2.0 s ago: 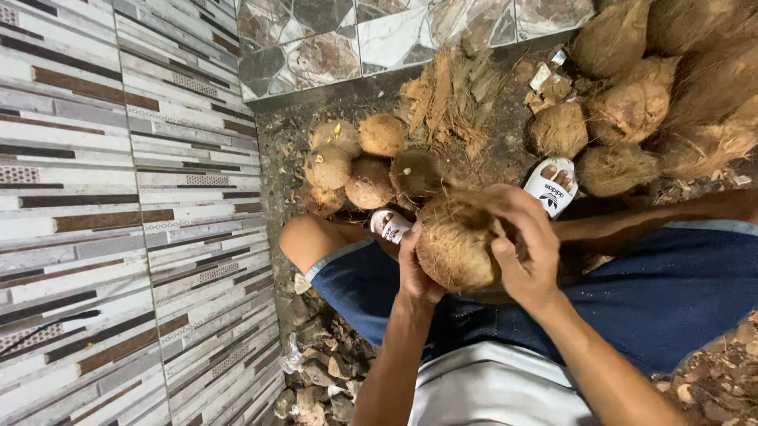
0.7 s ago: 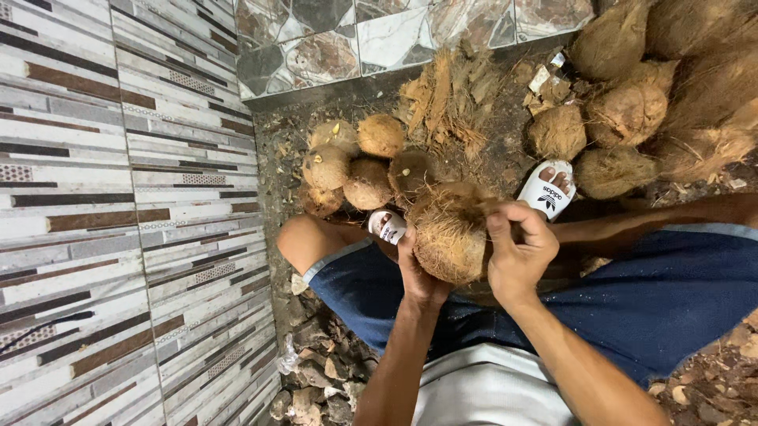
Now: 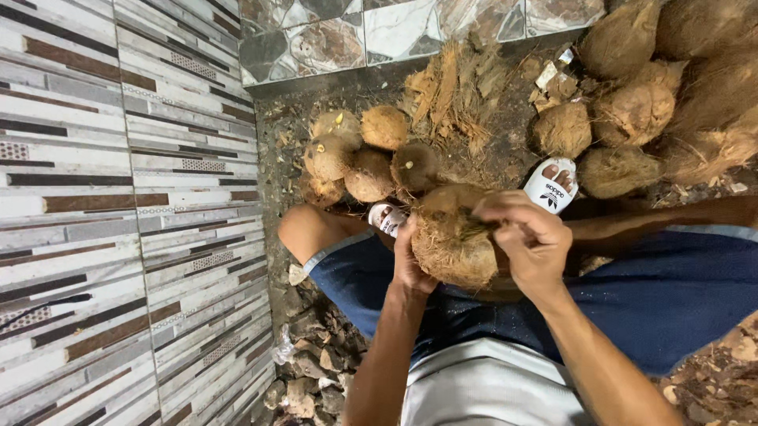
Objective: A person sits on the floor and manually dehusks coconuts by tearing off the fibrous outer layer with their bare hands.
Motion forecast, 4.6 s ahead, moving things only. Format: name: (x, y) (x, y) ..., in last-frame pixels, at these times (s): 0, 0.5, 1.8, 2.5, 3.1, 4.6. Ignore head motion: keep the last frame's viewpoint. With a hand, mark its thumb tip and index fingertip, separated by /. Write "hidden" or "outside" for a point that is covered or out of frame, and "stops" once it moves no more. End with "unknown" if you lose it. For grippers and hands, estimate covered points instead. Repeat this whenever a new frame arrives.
partly husked coconut: (456, 239) (459, 240) (451, 238) (448, 234) (444, 228) (412, 237)
thin strip of husk fiber: hidden hidden hidden hidden (582, 191) (583, 112)
left hand: (414, 216)/(442, 212) (419, 215)/(448, 210) (409, 220)/(433, 212) (432, 254)/(436, 209) (424, 265)/(425, 213) (359, 230)/(385, 209)
right hand: (500, 229)/(489, 226) (488, 229)/(469, 241) (460, 239)/(456, 237) (534, 178)/(511, 192) (577, 200)/(546, 202) (593, 107)/(570, 128)

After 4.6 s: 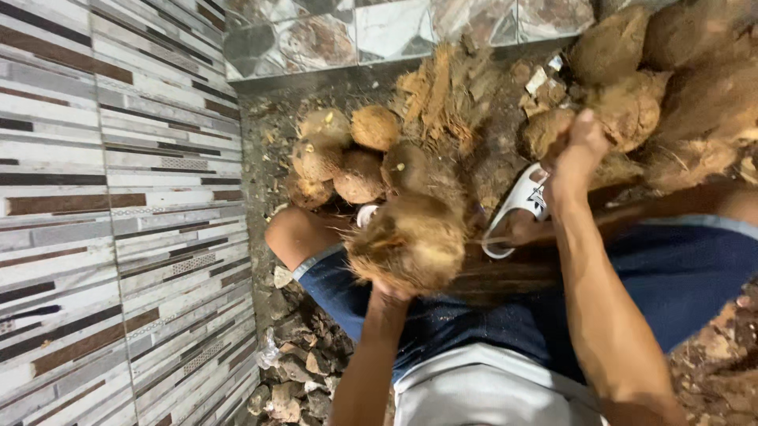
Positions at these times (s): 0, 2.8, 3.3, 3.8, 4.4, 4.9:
partly husked coconut: (409, 244) (427, 197) (444, 217) (472, 257) stops
left hand: (355, 236)/(381, 214) (383, 179)/(413, 180) (405, 212)/(425, 206) (421, 232)/(455, 235) (452, 228)/(466, 228) (440, 233)/(464, 232)
right hand: (594, 117)/(570, 137) (455, 124)/(456, 142) (492, 212)/(479, 194) (494, 232)/(485, 203) (543, 254)/(513, 257) (519, 231)/(503, 269)

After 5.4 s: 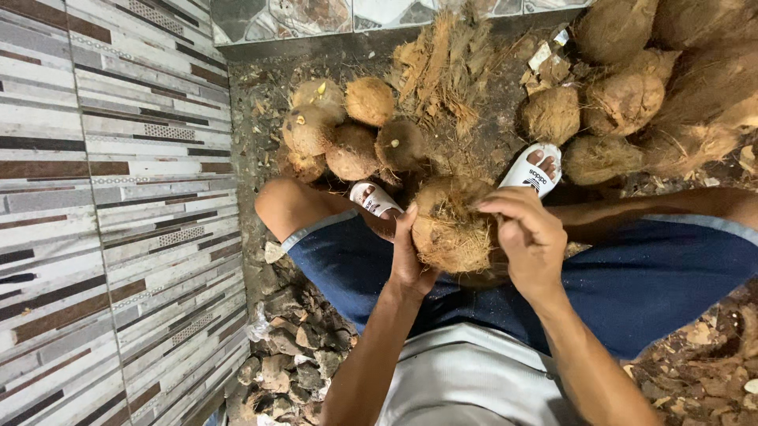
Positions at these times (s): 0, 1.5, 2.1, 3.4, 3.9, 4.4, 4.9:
left hand: (418, 204)/(446, 203) (412, 201)/(434, 192) (412, 203)/(439, 201) (422, 211)/(452, 210) stops
right hand: (506, 229)/(482, 214) (512, 192)/(485, 214) (468, 261)/(457, 246) (476, 251)/(469, 254) (477, 266)/(464, 236) (507, 208)/(488, 224) (468, 259)/(454, 255)

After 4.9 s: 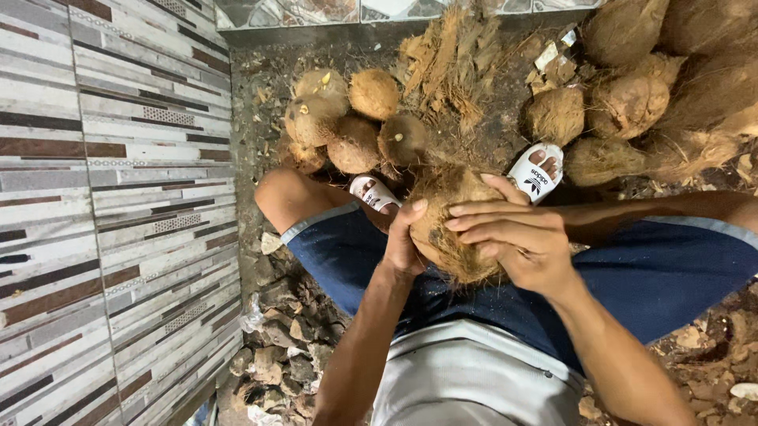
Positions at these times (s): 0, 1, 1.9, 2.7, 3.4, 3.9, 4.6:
partly husked coconut: (458, 222) (466, 235) (475, 238) (466, 234) (453, 227) (457, 234) (457, 234)
thick tuft of coconut husk: hidden hidden hidden (503, 238) (517, 227) (596, 170) (608, 167)
left hand: (421, 204)/(453, 200) (432, 210)/(455, 211) (443, 212)/(473, 220) (427, 207)/(451, 216) (410, 206)/(441, 200) (414, 207)/(444, 203) (407, 208)/(445, 207)
right hand: (475, 252)/(460, 247) (522, 248)/(494, 271) (548, 224)/(530, 270) (577, 193)/(536, 244) (511, 221)/(501, 212) (590, 158)/(570, 204) (621, 162)/(578, 183)

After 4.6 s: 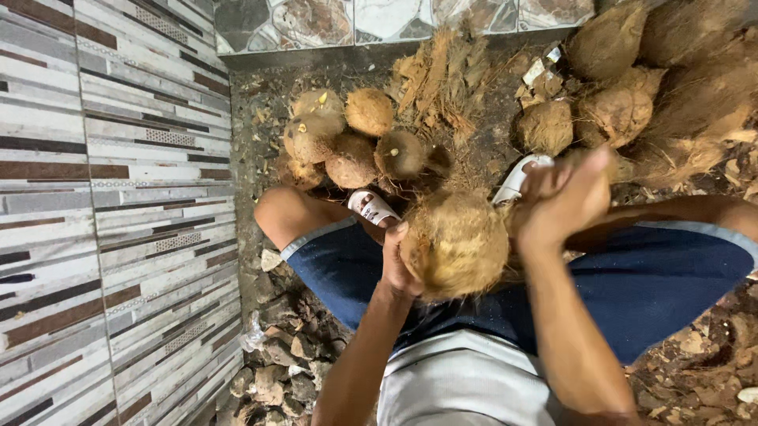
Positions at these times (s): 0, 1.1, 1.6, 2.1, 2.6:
partly husked coconut: (455, 243) (432, 237) (423, 240) (422, 229) (396, 208)
thick tuft of coconut husk: (595, 173) (596, 184) (540, 155) (543, 145) (542, 130)
left hand: (405, 219)/(442, 217) (393, 216)/(410, 222) (388, 214)/(427, 204) (370, 220)/(411, 200) (342, 197)/(372, 182)
right hand: (606, 168)/(567, 189) (578, 175)/(536, 211) (539, 163)/(513, 201) (533, 165)/(505, 184) (526, 156)/(499, 171)

